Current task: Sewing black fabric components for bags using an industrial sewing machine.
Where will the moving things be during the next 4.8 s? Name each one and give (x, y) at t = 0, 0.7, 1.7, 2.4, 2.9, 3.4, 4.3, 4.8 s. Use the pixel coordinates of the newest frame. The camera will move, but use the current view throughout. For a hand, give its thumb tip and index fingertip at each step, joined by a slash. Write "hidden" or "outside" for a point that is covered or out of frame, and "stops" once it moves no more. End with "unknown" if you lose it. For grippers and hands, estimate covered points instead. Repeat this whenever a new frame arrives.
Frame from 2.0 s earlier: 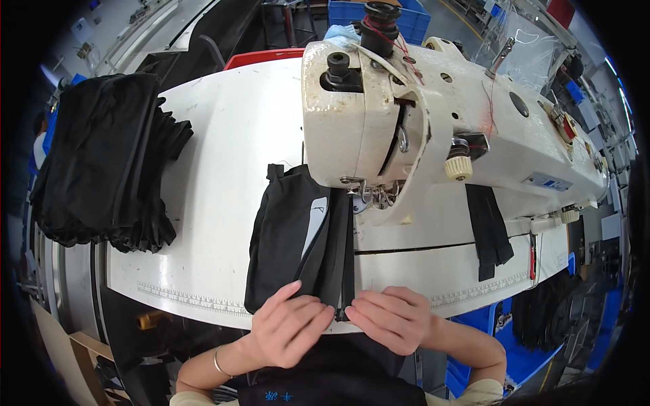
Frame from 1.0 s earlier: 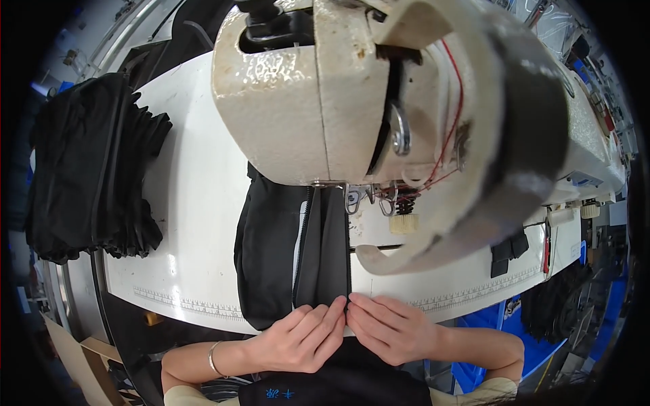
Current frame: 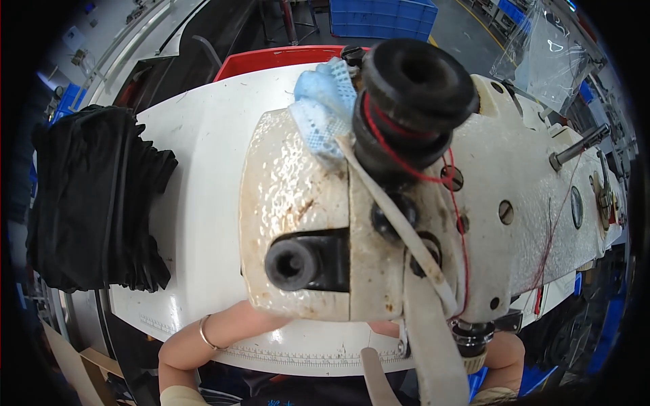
black fabric bag panel with zipper: hidden hidden hidden (298, 166) (270, 299) (513, 356) (488, 359) hidden
left hand: (308, 303)/(329, 285) (312, 307)/(325, 295) (317, 304)/(337, 289) (340, 256)/(345, 237) (354, 351)/(347, 339) (341, 393)/(353, 375) (326, 363)/(331, 353) (63, 310)/(51, 303)
right hand: (365, 310)/(365, 300) (369, 314)/(366, 303) (359, 290)/(363, 283) (376, 268)/(373, 252) (353, 309)/(337, 311) (517, 375)/(534, 348) (482, 342)/(480, 341) (118, 305)/(84, 271)

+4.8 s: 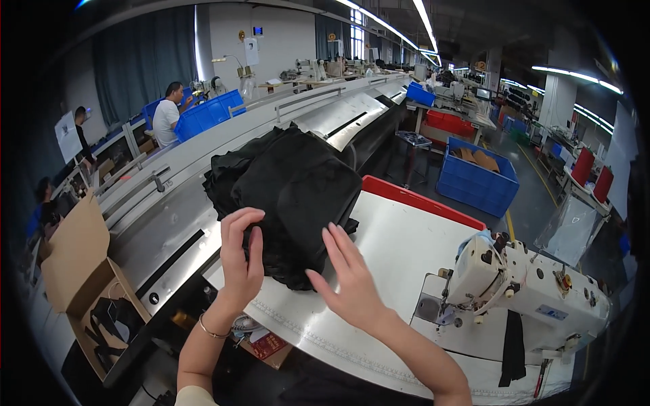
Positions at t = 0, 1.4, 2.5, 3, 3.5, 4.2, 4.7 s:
black fabric bag panel with white label: (300, 193) (365, 327) (384, 338) (386, 347) (388, 341) (390, 340) (391, 327)
left hand: (257, 231)/(261, 217) (387, 352)/(384, 340) (421, 303)/(415, 295) (430, 301)/(438, 292) (435, 300)/(443, 290) (430, 292)/(438, 280) (404, 292)/(413, 272)
right hand: (317, 270)/(327, 234) (338, 391)/(338, 368) (389, 384)/(382, 362) (410, 377)/(402, 361) (407, 376)/(395, 359) (404, 369)/(404, 352) (444, 367)/(449, 355)

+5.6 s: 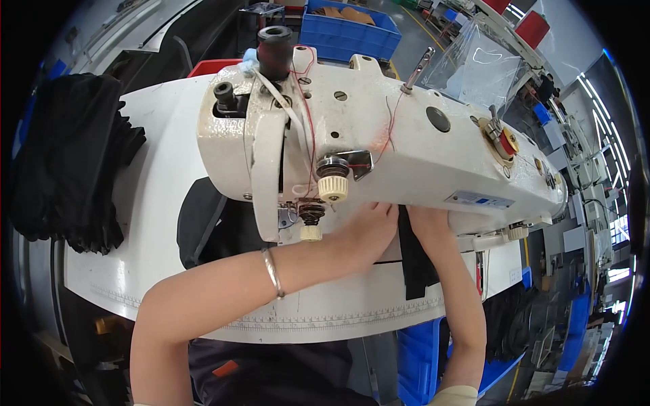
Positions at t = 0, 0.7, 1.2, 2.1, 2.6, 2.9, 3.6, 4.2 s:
black zipper strip: hidden hidden hidden (460, 287) (297, 385) (270, 390) (251, 372) (260, 346)
left hand: (375, 233)/(390, 213) (369, 217)/(378, 200) (380, 210)/(385, 195) (405, 198)/(402, 189) (255, 391)/(263, 384) (266, 401)/(278, 373) (246, 373)/(240, 357) (158, 318)/(161, 313)
right hand: (408, 197)/(413, 175) (400, 203)/(399, 187) (403, 193)/(405, 179) (486, 306)/(486, 279) (332, 392)/(318, 366) (290, 403)/(265, 387) (265, 376)/(254, 363) (384, 345)/(371, 341)

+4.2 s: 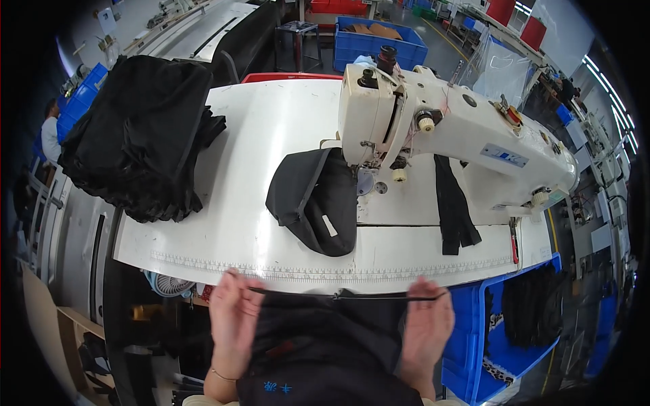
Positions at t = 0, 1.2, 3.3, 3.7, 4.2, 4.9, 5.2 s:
black fabric bag panel with white label: (314, 199) (302, 173) (256, 183) (256, 185) (255, 194) (265, 180) (269, 178)
black zipper strip: (339, 295) (360, 254) (352, 273) (350, 275) (354, 274) (353, 258) (357, 246)
left hand: (232, 277)/(234, 273) (329, 216)/(338, 198) (337, 218)/(348, 202) (343, 218)/(354, 203) (328, 240)/(341, 227) (331, 222)/(342, 212) (329, 220)/(341, 208)
right hand: (447, 292)/(436, 290) (369, 241)/(361, 218) (360, 255)/(363, 248) (367, 251)/(370, 243) (381, 244)/(383, 237) (364, 227)/(367, 229) (367, 221)/(372, 218)

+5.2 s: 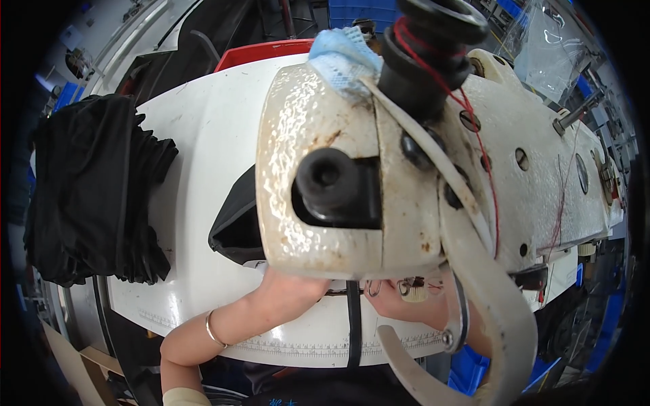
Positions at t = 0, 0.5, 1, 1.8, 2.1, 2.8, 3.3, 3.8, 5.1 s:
black fabric bag panel with white label: (239, 223) (272, 235) (251, 250) (253, 297) (266, 293) (295, 285) (296, 272) (298, 282) (301, 281)
black zipper strip: (354, 317) (353, 321) (358, 318) (351, 331) (351, 323) (357, 320) (351, 299) (352, 308) (352, 300)
left hand: (322, 274)/(336, 259) (314, 300)/(316, 285) (320, 284)/(341, 268) (328, 306)/(341, 292) (328, 292)/(343, 279) (317, 372)/(320, 364) (244, 284)/(255, 277) (321, 366)/(334, 356) (328, 360)/(342, 347)
right hand: (370, 280)/(376, 277) (381, 304)/(353, 294) (372, 305)/(363, 296) (365, 326)/(359, 301) (369, 298)/(357, 281) (352, 384)/(343, 349) (364, 373)/(355, 359) (365, 376)/(358, 362) (361, 378)/(356, 363)

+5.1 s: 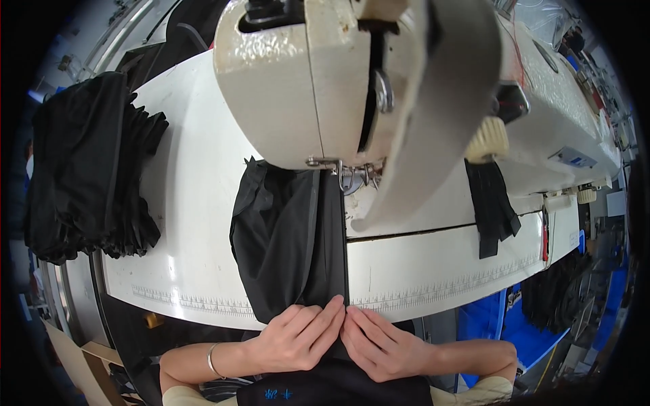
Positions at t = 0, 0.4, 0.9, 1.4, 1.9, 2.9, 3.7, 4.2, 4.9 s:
black fabric bag panel with white label: (289, 242) (287, 248) (268, 222) (250, 195) (234, 170) (227, 230) (202, 229) (203, 190) (199, 172)
black zipper strip: (343, 259) (344, 254) (361, 280) (367, 288) (362, 257) (342, 292) (324, 282) (315, 257) (328, 257)
left hand: (322, 326)/(336, 309) (322, 293)/(333, 268) (308, 235)/(324, 214) (289, 236)/(305, 214) (300, 247)/(324, 217) (275, 251)/(278, 243) (309, 237)/(306, 221) (294, 176)/(303, 157) (294, 183)/(304, 138)
right hand: (359, 346)/(352, 329) (363, 317)/(353, 297) (365, 261)/(359, 243) (360, 261)/(360, 253) (358, 248)/(351, 230) (331, 290)/(337, 283) (339, 282)/(318, 269) (340, 254)/(320, 231) (365, 242)/(339, 225)

